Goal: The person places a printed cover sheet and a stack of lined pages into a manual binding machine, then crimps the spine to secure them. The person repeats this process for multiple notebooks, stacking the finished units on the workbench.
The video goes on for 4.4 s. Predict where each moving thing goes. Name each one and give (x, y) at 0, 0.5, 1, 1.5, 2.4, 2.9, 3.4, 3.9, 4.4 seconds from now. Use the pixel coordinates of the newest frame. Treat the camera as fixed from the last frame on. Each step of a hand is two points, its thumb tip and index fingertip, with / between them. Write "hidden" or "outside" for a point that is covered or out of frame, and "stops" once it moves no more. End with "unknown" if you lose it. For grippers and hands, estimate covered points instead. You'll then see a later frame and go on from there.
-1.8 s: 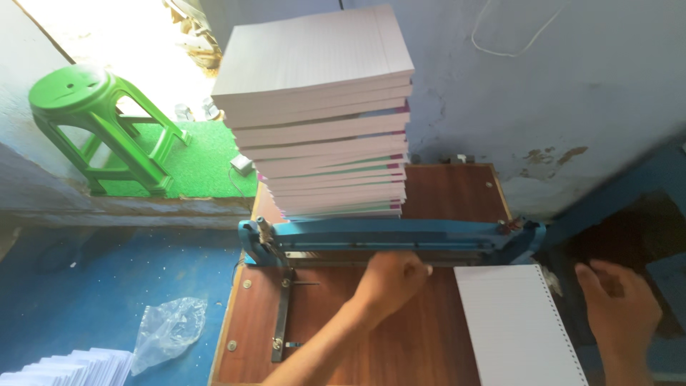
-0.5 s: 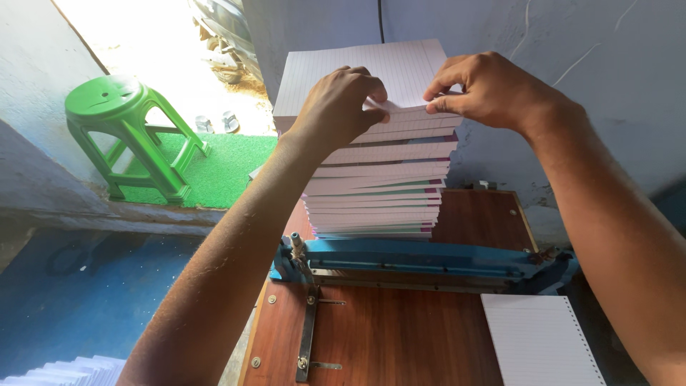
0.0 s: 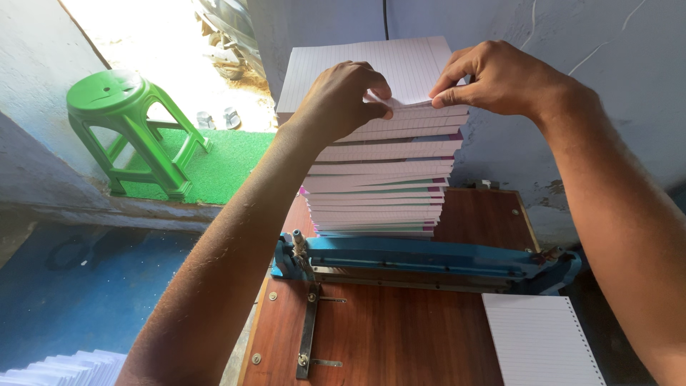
bundle of white lined sheets: (368, 71) (367, 71) (368, 71) (369, 71) (374, 63) (380, 58) (385, 29) (430, 59) (406, 277)
left hand: (388, 115)/(383, 101) (396, 110)/(383, 102) (398, 105)/(381, 101) (392, 98)/(383, 101) (382, 78)/(380, 75) (360, 76)/(358, 63) (300, 30)/(288, 18) (311, 19)/(306, 13) (339, 272)/(342, 269)
right hand: (435, 106)/(437, 96) (435, 92)/(435, 89) (435, 91)/(435, 87) (436, 97)/(436, 91) (450, 82)/(445, 63) (452, 52)/(447, 45) (480, 6)/outside (585, 18)/outside (481, 270)/(478, 260)

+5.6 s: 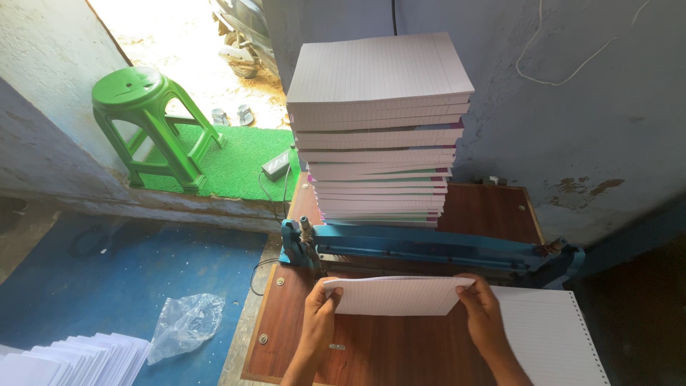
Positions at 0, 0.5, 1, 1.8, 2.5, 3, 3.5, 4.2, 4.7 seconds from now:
bundle of white lined sheets: (397, 295) (398, 298) (399, 304) (396, 302) (377, 301) stops
left hand: (339, 288)/(345, 285) (339, 290)/(345, 289) (330, 317)/(350, 303) (336, 321)/(331, 290) (343, 330)/(349, 331) (339, 327)/(346, 328) (342, 327)/(347, 329) (339, 328)/(344, 329) (336, 325)/(342, 329)
right hand: (461, 286)/(455, 281) (490, 289)/(466, 296) (474, 320)/(464, 319) (457, 331)/(450, 331) (434, 328)/(428, 328) (420, 343)/(429, 317) (423, 344)/(430, 316) (418, 344)/(430, 319) (416, 343)/(429, 321)

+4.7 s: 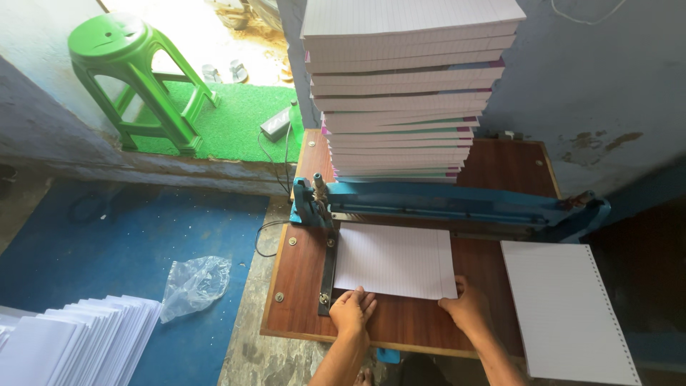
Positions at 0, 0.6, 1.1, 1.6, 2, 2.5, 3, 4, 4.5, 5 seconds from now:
bundle of white lined sheets: (394, 261) (396, 260) (395, 262) (397, 260) (400, 260) (404, 268) (416, 270) (519, 245) (549, 299) (576, 307)
left hand: (358, 288)/(363, 291) (359, 288)/(364, 290) (359, 288)/(364, 291) (361, 288)/(366, 290) (363, 289)/(367, 290) (402, 328)/(388, 334) (411, 303)/(422, 286) (490, 237)/(489, 236) (514, 275)/(517, 283) (538, 286)/(535, 292)
right hand: (440, 302)/(452, 281) (440, 300)/(452, 278) (441, 301)/(454, 278) (445, 291)/(454, 281) (453, 284)/(451, 288) (461, 303)/(458, 307) (473, 300)/(468, 304) (544, 263)/(528, 255) (594, 302)/(587, 300) (615, 304)/(616, 302)

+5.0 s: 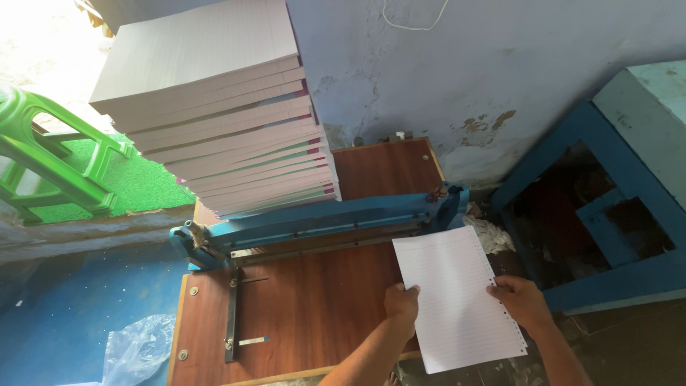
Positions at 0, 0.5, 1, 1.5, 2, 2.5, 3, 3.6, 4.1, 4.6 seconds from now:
bundle of white lined sheets: (456, 298) (461, 296) (462, 295) (464, 295) (437, 280) stops
left hand: (417, 287)/(417, 293) (424, 287)/(424, 294) (426, 285)/(425, 294) (416, 282)/(404, 276) (363, 252)/(366, 252) (231, 142)/(233, 140) (212, 80)/(216, 59) (205, 73)/(210, 49) (233, 76)/(219, 66) (226, 57)/(214, 50)
right hand: (488, 288)/(492, 284) (493, 287)/(499, 281) (495, 287)/(500, 283) (496, 285)/(505, 278) (482, 241)/(489, 232) (354, 141)/(355, 123) (285, 69)/(269, 44) (280, 64)/(273, 54) (277, 58)/(268, 43) (249, 11)/outside

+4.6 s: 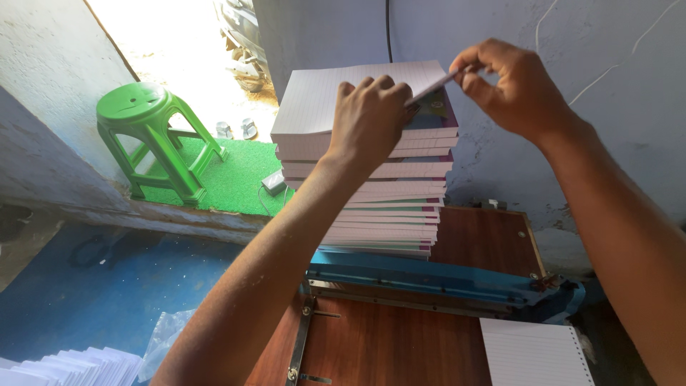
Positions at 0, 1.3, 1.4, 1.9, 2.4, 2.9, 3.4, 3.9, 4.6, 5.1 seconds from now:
lined sheets with printed cover: (364, 93) (371, 42) (373, 45) (397, 144) (384, 298) (382, 315) stops
left hand: (411, 110)/(403, 102) (269, 38)/(268, 25) (262, 23)/(259, 13) (280, 100)/(276, 89) (322, 284)/(323, 280) (325, 313)/(328, 306) (321, 305)/(326, 300) (319, 305)/(323, 300) (322, 308)/(323, 298) (320, 306)/(320, 292)
right hand: (459, 79)/(456, 68) (466, 11)/(464, 17) (484, 4)/(479, 12) (505, 109)/(511, 107) (452, 293)/(445, 287) (442, 319)/(436, 310) (435, 315)/(433, 305) (440, 319)/(433, 306) (438, 317)/(431, 309) (439, 319)/(433, 301)

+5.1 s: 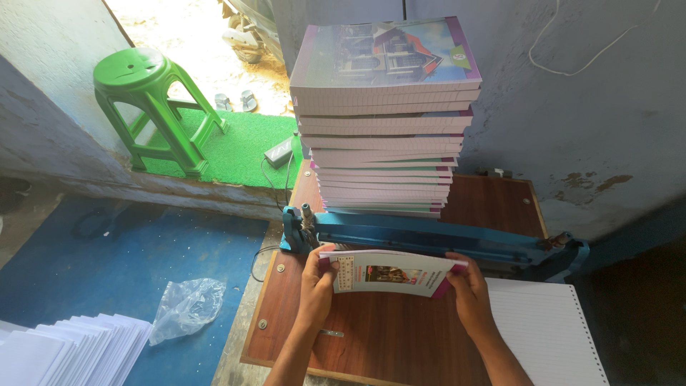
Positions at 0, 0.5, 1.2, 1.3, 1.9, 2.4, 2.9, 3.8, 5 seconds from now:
lined sheets with printed cover: (390, 272) (391, 273) (390, 272) (391, 274) (391, 279) (392, 276) (391, 274) (400, 293) (384, 291)
left hand: (335, 263)/(335, 250) (335, 259)/(338, 255) (334, 263)/(338, 256) (335, 263)/(338, 256) (334, 266)/(338, 262) (334, 267)/(336, 259) (333, 262)/(338, 259) (325, 304)/(346, 288) (338, 322)/(342, 314)
right hand: (450, 274)/(445, 258) (449, 272)/(442, 264) (448, 273)/(441, 266) (448, 274)/(443, 263) (446, 274)/(441, 265) (446, 276)/(444, 262) (450, 276)/(448, 269) (468, 303)/(460, 302) (439, 316)/(442, 301)

